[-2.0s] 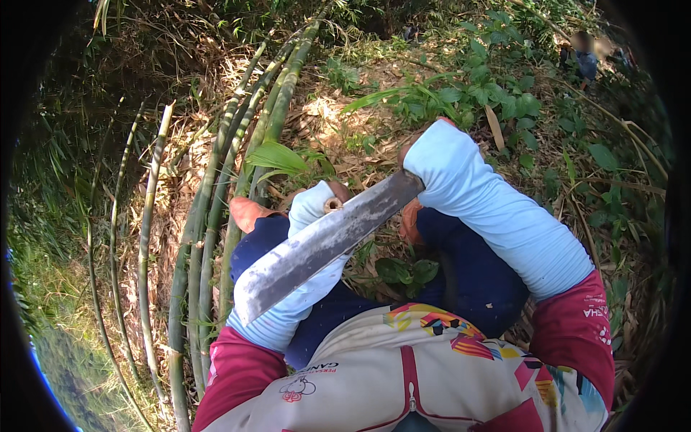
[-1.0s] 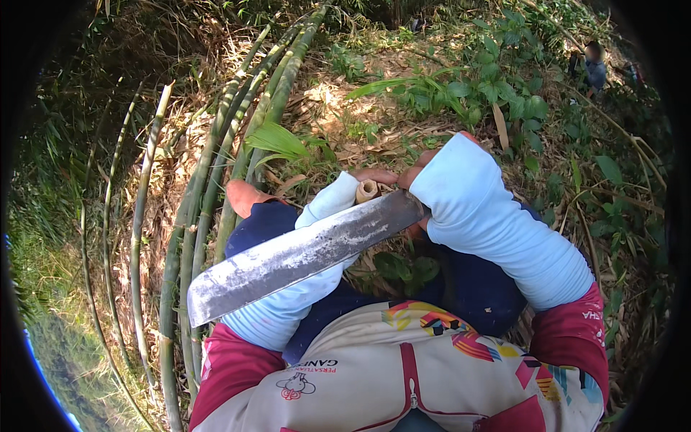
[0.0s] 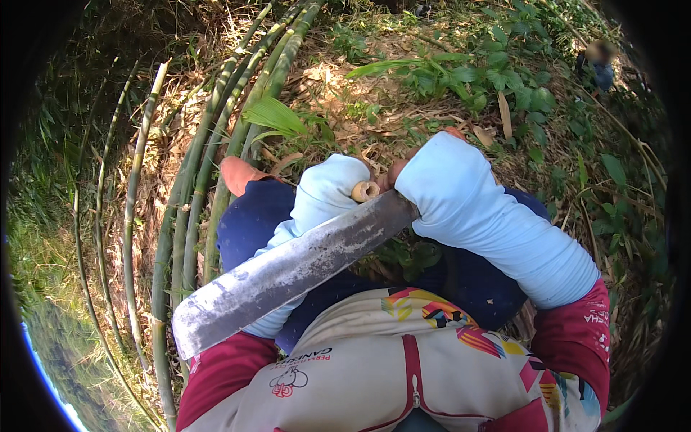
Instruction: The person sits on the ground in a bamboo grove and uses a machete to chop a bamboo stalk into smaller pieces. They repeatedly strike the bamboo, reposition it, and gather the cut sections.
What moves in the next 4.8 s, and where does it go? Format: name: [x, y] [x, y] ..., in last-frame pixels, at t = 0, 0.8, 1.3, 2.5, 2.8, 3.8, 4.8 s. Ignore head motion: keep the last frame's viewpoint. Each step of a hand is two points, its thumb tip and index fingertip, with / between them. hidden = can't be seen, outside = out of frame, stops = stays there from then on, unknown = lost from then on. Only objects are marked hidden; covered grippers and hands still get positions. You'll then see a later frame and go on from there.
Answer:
steel machete: [302, 265] [494, 31] [329, 105] [307, 252] [307, 272] [328, 265] [313, 236]
short thin tan bamboo tube: [366, 191] [368, 205] [382, 155] [388, 194] [381, 204] [367, 189] [397, 188]
left hand: [385, 203]/[366, 191] [394, 214]/[366, 220] [392, 168]/[391, 157] [403, 226]/[393, 198] [397, 211]/[383, 197] [388, 204]/[369, 200] [395, 232]/[389, 176]
right hand: [410, 207]/[398, 189] [513, 100]/[521, 101] [440, 180]/[452, 160] [433, 229]/[422, 201] [427, 228]/[413, 206] [440, 219]/[433, 207] [434, 221]/[429, 194]

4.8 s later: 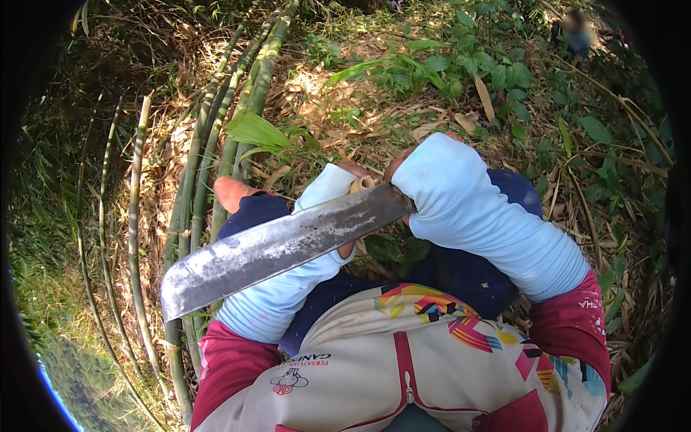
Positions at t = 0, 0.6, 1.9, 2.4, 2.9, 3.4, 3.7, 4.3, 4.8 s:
steel machete: [294, 241] [287, 242] [443, 35] [312, 102] [300, 229] [292, 212] [289, 225] [297, 262] [325, 259]
short thin tan bamboo tube: [364, 185] [362, 185] [350, 195] [347, 158] [352, 160] [358, 171] [361, 182] [354, 199] [358, 203]
left hand: [366, 227]/[357, 174] [381, 208]/[366, 190] [372, 215]/[360, 206] [356, 168]/[360, 166] [346, 159]/[368, 162] [252, 188]/[354, 173] [270, 200]/[337, 193] [378, 189]/[357, 199] [379, 211]/[361, 211]
right hand: [410, 212]/[399, 186] [407, 219]/[393, 191] [466, 109]/[478, 105] [409, 171]/[422, 154] [417, 212]/[403, 185] [415, 210]/[403, 176] [413, 217]/[402, 186] [407, 211]/[400, 197] [429, 195]/[421, 183]

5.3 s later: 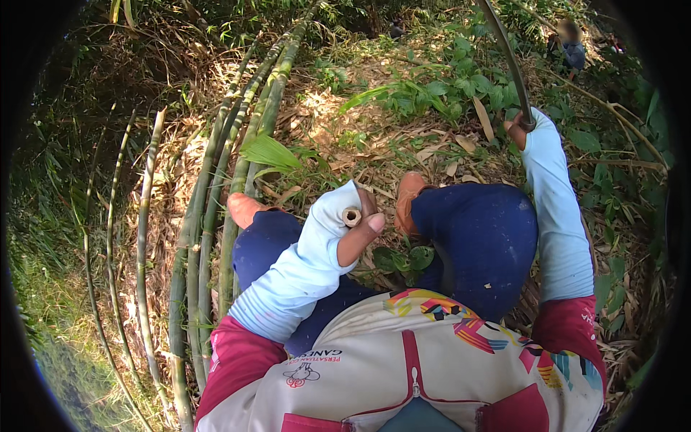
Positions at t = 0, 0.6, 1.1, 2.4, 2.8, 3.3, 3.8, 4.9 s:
steel machete: [510, 56] [462, 75] [468, 69] [446, 68] [442, 69] [338, 279] [353, 286] [358, 298]
short thin tan bamboo tube: [351, 217] outside [311, 423] [324, 176] [362, 172] [376, 207] [390, 220] [397, 231]
left hand: [385, 226]/[363, 233] outside outside/[407, 396] [347, 177]/[359, 150] [378, 184]/[381, 164] [397, 208]/[376, 206] [402, 222]/[388, 222] [414, 234]/[400, 232]
right hand: [504, 125]/[514, 127] [454, 159]/[466, 158] [458, 159]/[468, 156] [453, 166]/[465, 160] [455, 168]/[466, 160] [433, 220]/[428, 204] [434, 216]/[426, 208] [433, 225]/[430, 215]

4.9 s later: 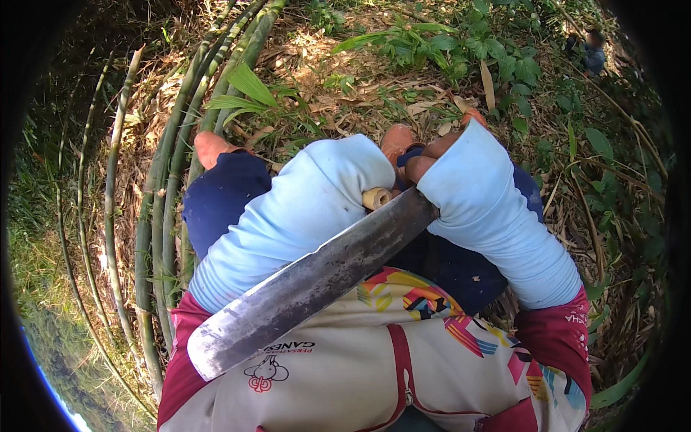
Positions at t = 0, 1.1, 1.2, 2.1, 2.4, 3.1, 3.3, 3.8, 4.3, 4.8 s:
steel machete: [317, 279] [293, 241] [289, 241] [290, 180] [303, 166] [324, 43] [292, 209] [297, 236] [430, 35] [287, 218]
short thin tan bamboo tube: [377, 198] [359, 171] [360, 171] hidden hidden [334, 125] [355, 143] [371, 165] [383, 292] [353, 159]
left hand: [399, 205]/[380, 199] [379, 156]/[356, 164] [367, 149]/[352, 160] [211, 145]/[312, 109] [349, 124]/[331, 98] [354, 139]/[356, 127] [370, 170]/[371, 150] [371, 188]/[369, 167] [382, 251]/[385, 233] [357, 184]/[357, 158]
right hand: [424, 196]/[424, 184] [418, 193]/[420, 177] [416, 193]/[420, 177] [420, 158]/[429, 141] [438, 125]/[438, 112] [446, 136]/[462, 119] [430, 178]/[439, 155] [427, 184]/[430, 168] [485, 111]/[491, 107] [430, 182]/[433, 162]

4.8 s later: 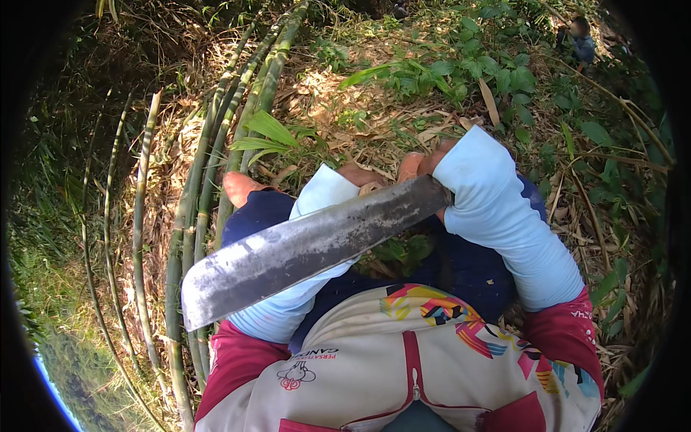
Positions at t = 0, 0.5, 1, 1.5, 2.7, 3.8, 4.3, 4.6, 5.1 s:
steel machete: [320, 241] [318, 268] [378, 95] [299, 242] [317, 271] [299, 305] [299, 322] [310, 324] [353, 272]
short thin tan bamboo tube: [370, 189] [372, 202] [389, 321] [353, 189] [363, 211] [357, 235] [360, 258] [365, 254] [357, 244]
left hand: [376, 209]/[374, 187] [372, 209]/[372, 195] [382, 267]/[383, 248] [351, 208]/[365, 185] [363, 217]/[364, 206] [371, 246]/[379, 225] [370, 270]/[374, 253] [388, 249]/[365, 249] [385, 255]/[369, 246]
right hand: [436, 201]/[435, 183] [433, 213]/[422, 199] [450, 154]/[455, 140] [425, 209]/[423, 181] [431, 215]/[414, 202] [419, 248]/[415, 233] [416, 268]/[410, 256] [420, 262]/[409, 250] [446, 214]/[440, 205]

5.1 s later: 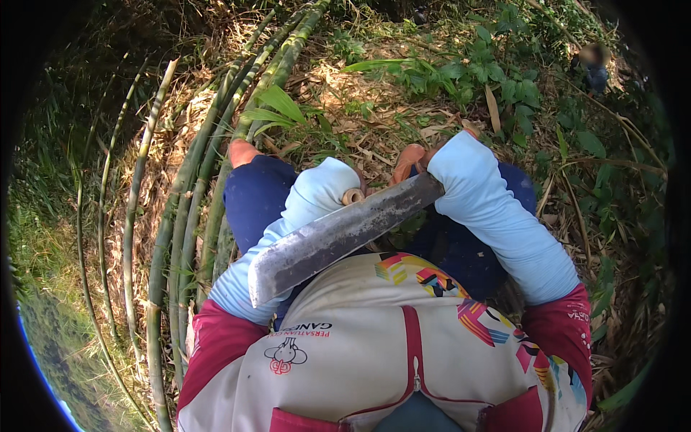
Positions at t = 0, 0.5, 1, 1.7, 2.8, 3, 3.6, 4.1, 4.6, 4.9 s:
steel machete: [345, 230] [412, 30] [279, 249] [263, 340] [233, 290] [251, 332] [249, 327] [286, 90] [231, 132] [246, 284]
short thin tan bamboo tube: [353, 197] [316, 199] [338, 173] [318, 241] [310, 239] [308, 239] [313, 233] [290, 299] [277, 200] [298, 209]
left hand: [379, 208]/[364, 202] [349, 206]/[328, 200] [351, 194]/[351, 161] [229, 172]/[316, 221] [326, 247]/[307, 217] [312, 227]/[307, 220] [243, 170]/[305, 208] [296, 271]/[282, 270] [323, 230]/[281, 189] [321, 220]/[304, 188]
right hand: [438, 184]/[433, 174] [463, 103]/[478, 101] [419, 203]/[417, 173] [372, 246]/[377, 238] [413, 219]/[408, 184] [377, 244]/[380, 232] [360, 246]/[367, 237] [404, 122]/[411, 100] [420, 163]/[424, 133] [399, 221]/[380, 191]

